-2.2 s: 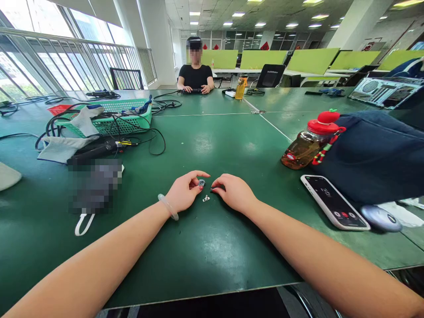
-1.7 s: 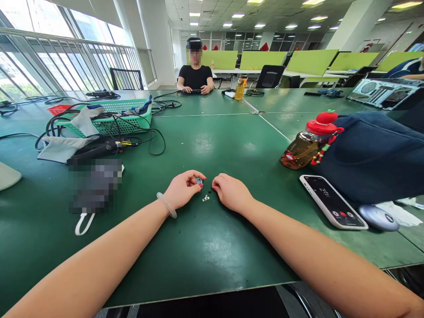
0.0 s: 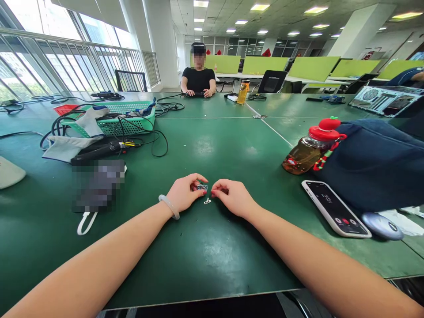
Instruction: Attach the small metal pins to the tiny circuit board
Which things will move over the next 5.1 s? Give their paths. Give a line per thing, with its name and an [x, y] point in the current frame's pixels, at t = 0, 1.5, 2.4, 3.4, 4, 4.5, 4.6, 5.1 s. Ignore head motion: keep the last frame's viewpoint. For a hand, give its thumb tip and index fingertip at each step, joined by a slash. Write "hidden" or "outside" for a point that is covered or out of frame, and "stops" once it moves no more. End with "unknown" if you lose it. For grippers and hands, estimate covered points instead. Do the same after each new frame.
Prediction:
left hand: [206, 191]/[206, 185] [209, 192]/[205, 185] [214, 203]/[209, 195] [204, 192]/[201, 185] [209, 196]/[205, 188] [212, 197]/[206, 189] [211, 195]/[206, 188] [207, 190]/[202, 184]
right hand: [213, 191]/[212, 194] [210, 197]/[207, 198] [212, 192]/[210, 195] [208, 192]/[208, 194] [212, 192]/[207, 186] [213, 188]/[207, 187] [212, 188]/[205, 186] [206, 202]/[205, 198]

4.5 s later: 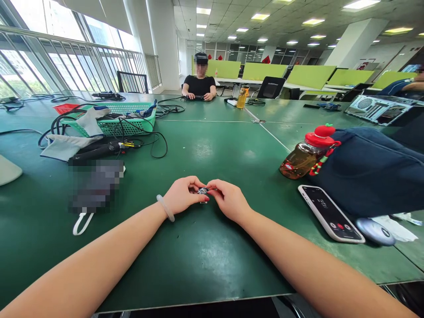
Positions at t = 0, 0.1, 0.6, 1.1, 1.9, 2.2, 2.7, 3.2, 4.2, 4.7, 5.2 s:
small rectangular metal clip: [203, 203] [203, 203] [203, 203] [206, 205] [210, 200] [213, 193] hidden hidden hidden hidden hidden
left hand: [210, 199]/[204, 192] [209, 197]/[205, 190] [205, 193]/[201, 186] [205, 195]/[201, 188] [206, 202]/[204, 194] [207, 204]/[204, 195] [207, 205]/[204, 197] [205, 198]/[207, 190] [152, 178]/[156, 176] [153, 167]/[155, 168] [204, 180]/[211, 181]
right hand: [211, 191]/[205, 189] [211, 190]/[204, 189] [204, 204]/[203, 200] [208, 200]/[207, 205] [216, 198]/[217, 201] [218, 191]/[218, 195] [209, 194]/[208, 197] [207, 196]/[208, 194] [212, 191]/[211, 193] [213, 193]/[212, 194] [207, 200]/[206, 192]

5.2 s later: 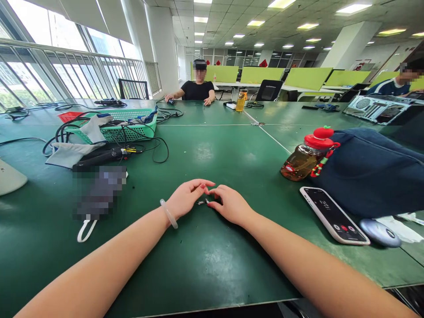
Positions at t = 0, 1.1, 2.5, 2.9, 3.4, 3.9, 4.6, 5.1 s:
tiny circuit board: hidden hidden [198, 191] [202, 192] [206, 193] stops
left hand: [206, 184]/[213, 185] [200, 187]/[205, 189] [202, 194]/[203, 188] [203, 197]/[207, 190] [207, 197]/[209, 189] [209, 199]/[212, 187] stops
right hand: [209, 204]/[208, 196] [207, 203]/[206, 205] [208, 204]/[209, 205] [212, 193]/[207, 192] [211, 191]/[208, 194] stops

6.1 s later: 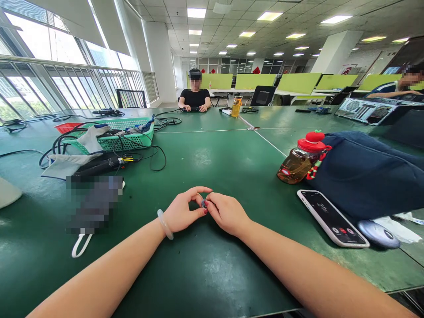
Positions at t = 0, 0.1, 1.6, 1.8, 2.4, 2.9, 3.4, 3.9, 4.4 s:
tiny circuit board: [203, 204] [203, 203] [204, 202] [211, 198] [213, 197] [210, 201] [198, 199] [200, 199] [203, 204]
small metal pin: [212, 211] [212, 211] [212, 211] [212, 211] [212, 211] [212, 211] [211, 208] [209, 205] [207, 202]
left hand: [207, 209]/[211, 191] [206, 208]/[211, 192] [205, 209]/[209, 186] [190, 194]/[181, 173] [183, 194]/[172, 178] [207, 199]/[208, 179] [203, 203]/[209, 195] [202, 203]/[206, 196] [211, 212]/[208, 205]
right hand: [206, 203]/[208, 208] [206, 203]/[207, 208] [206, 204]/[208, 210] [212, 194]/[215, 205] [214, 192]/[218, 203] [212, 196]/[217, 208] [210, 207]/[214, 211] [214, 205]/[214, 208] [209, 204]/[208, 208]

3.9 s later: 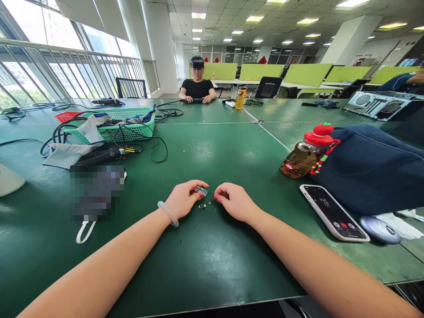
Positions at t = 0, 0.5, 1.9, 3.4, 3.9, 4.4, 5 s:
tiny circuit board: [201, 191] [205, 196] [206, 194] [206, 200] [205, 199] [196, 182] [202, 191]
left hand: [204, 195]/[208, 188] [212, 204]/[210, 197] [210, 202]/[208, 195] [211, 208]/[209, 200] [211, 208]/[208, 200] [202, 186]/[200, 180] [207, 196]/[205, 189]
right hand: [216, 197]/[215, 200] [211, 196]/[210, 199] [211, 194]/[214, 194] [211, 196]/[209, 199] [209, 197]/[208, 200] [207, 204]/[205, 202] [210, 203]/[211, 206]

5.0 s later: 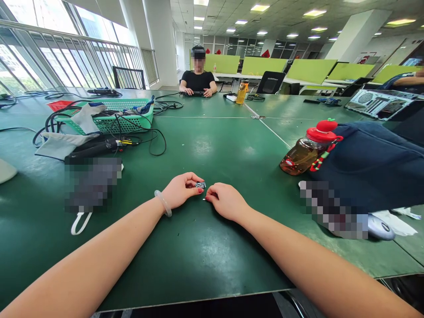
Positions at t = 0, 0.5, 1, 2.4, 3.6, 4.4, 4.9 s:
right hand: [208, 197]/[208, 200] [205, 197]/[206, 199] [214, 194]/[215, 196] [206, 191]/[208, 187] [206, 192]/[213, 198] [209, 194]/[210, 193] [218, 184]/[212, 186]

